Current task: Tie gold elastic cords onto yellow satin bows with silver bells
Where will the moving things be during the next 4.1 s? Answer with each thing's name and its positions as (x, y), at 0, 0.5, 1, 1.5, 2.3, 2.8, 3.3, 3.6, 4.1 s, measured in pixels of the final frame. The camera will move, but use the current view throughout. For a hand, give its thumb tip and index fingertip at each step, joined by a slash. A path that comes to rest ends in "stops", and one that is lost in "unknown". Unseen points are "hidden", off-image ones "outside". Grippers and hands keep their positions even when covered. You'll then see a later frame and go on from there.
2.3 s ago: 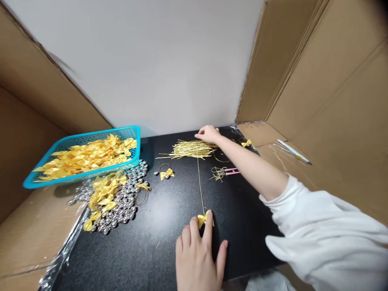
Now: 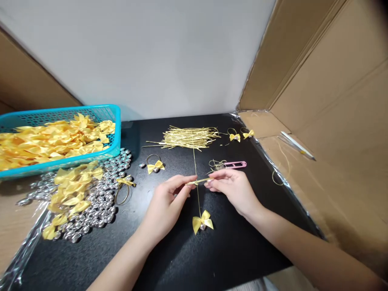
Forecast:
gold ring loop: (199, 181) (203, 188) (208, 191) (213, 196) (206, 199) (212, 196) (202, 190) (200, 188) (205, 188)
left hand: (193, 184)/(199, 179) (196, 188)/(199, 181) (200, 192)/(203, 183) (208, 197)/(203, 192) (202, 195)/(202, 205) (200, 193)/(199, 201) (203, 193)/(202, 205) (205, 194)/(205, 207) (209, 196)/(209, 209)
right hand: (205, 183)/(209, 178) (209, 185)/(214, 183) (210, 184)/(212, 186) (209, 183)/(213, 184) (208, 209)/(206, 197) (217, 201)/(224, 208) (216, 191)/(210, 179) (209, 196)/(207, 194) (212, 191)/(212, 194)

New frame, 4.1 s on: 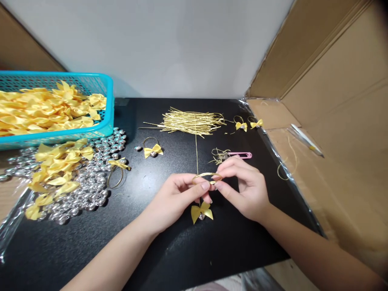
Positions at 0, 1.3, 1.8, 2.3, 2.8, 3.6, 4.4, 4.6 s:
gold ring loop: (207, 178) (210, 192) (212, 198) (220, 197) (226, 197) (223, 197) (214, 194) (212, 193)
left hand: (212, 186)/(211, 200) (207, 186)/(207, 193) (208, 186)/(208, 189) (208, 192)/(212, 193) (210, 199)/(213, 202) (207, 200)/(209, 208) (208, 194)/(206, 204) (207, 193)/(206, 204)
right hand: (216, 181)/(215, 184) (212, 180)/(209, 186) (216, 183)/(217, 191) (216, 193)/(219, 195) (211, 204)/(221, 199) (210, 202)/(219, 198) (212, 198)/(215, 200) (215, 190)/(212, 194)

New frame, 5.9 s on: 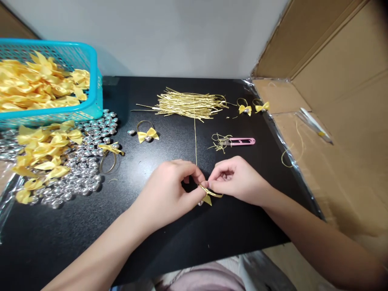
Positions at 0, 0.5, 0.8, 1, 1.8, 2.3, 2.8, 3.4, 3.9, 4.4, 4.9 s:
yellow satin bow with silver bell: (206, 199) (202, 198) (197, 196) (196, 195) (200, 189) (207, 180) (205, 177) (203, 176) (202, 177) (201, 181) (201, 181)
gold ring loop: (211, 192) (204, 200) (205, 206) (204, 207) (207, 205) (208, 198) (207, 195) stops
left hand: (201, 187)/(204, 191) (198, 200)/(196, 204) (192, 200)/(189, 200) (190, 196)/(189, 190) (199, 189)/(197, 190) (204, 180)/(193, 173) (203, 176)/(188, 168) (203, 177)/(188, 169) (203, 178)/(189, 171) (208, 188)/(199, 182) (205, 188)/(199, 184)
right hand: (210, 187)/(209, 191) (206, 195)/(208, 199) (208, 197)/(211, 201) (205, 197)/(206, 201) (209, 190)/(209, 197) (211, 185)/(211, 191) (211, 180)/(210, 187) (209, 181)/(209, 187) (210, 183)/(208, 188) stops

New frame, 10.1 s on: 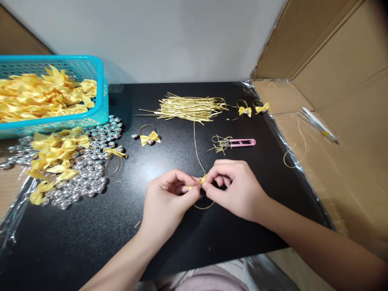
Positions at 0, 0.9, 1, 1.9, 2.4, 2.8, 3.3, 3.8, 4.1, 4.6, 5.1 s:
yellow satin bow with silver bell: (201, 182) (202, 195) (202, 195) (205, 195) (199, 181) (196, 178) (190, 166) (205, 172) (193, 155) (167, 136) (211, 178)
gold ring loop: (204, 196) (201, 203) (201, 202) (203, 201) (197, 194) (195, 186) (189, 176) (206, 170) (184, 161) (157, 143) (204, 198)
thin gold elastic cord: (195, 145) (199, 146) (201, 147) (199, 159) (197, 165) (204, 166) (202, 181) (195, 214) (193, 221) (214, 190) (281, 266)
left hand: (201, 188)/(196, 190) (199, 196)/(193, 196) (200, 196)/(193, 196) (204, 194)/(196, 193) (195, 189)/(190, 190) (193, 181)/(185, 182) (189, 169)/(175, 169) (199, 166)/(191, 171) (181, 146)/(186, 144) (157, 129)/(153, 136) (193, 183)/(161, 186)
right hand: (208, 185)/(206, 190) (194, 107)/(200, 107) (192, 102)/(199, 100) (204, 105)/(221, 104) (204, 191)/(207, 195) (222, 181)/(220, 183) (193, 206)/(195, 220) (179, 285)/outside outside (265, 235)/(283, 253) unknown

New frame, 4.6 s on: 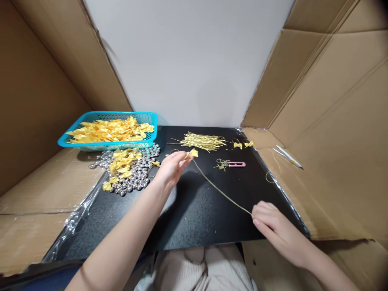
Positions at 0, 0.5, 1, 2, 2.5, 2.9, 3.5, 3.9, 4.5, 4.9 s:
yellow satin bow with silver bell: (193, 154) (219, 158) (224, 172) (216, 188) (216, 201) (223, 207) (211, 188) (195, 177) (173, 175) (172, 186)
gold ring loop: (187, 157) (217, 165) (220, 185) (208, 195) (206, 208) (212, 215) (199, 198) (183, 186) (160, 181) (158, 194)
thin gold elastic cord: (219, 190) (249, 207) (253, 209) (218, 213) (209, 192) (211, 195) (223, 192) (231, 190) (222, 189) (224, 188)
left hand: (188, 149)/(187, 153) (214, 159)/(204, 159) (220, 175)/(210, 176) (218, 185)/(203, 188) (216, 197)/(201, 199) (220, 205)/(206, 202) (210, 187)/(197, 186) (195, 174)/(180, 177) (171, 169)/(165, 170) (173, 177)/(166, 178)
right hand: (253, 220)/(267, 235) (212, 173)/(209, 164) (223, 180)/(223, 195) (208, 190)/(216, 198) (210, 187)/(214, 194) (211, 187)/(215, 194) (213, 187)/(214, 190) (246, 191)/(248, 190) (247, 183)/(245, 189) (236, 199)/(227, 204)

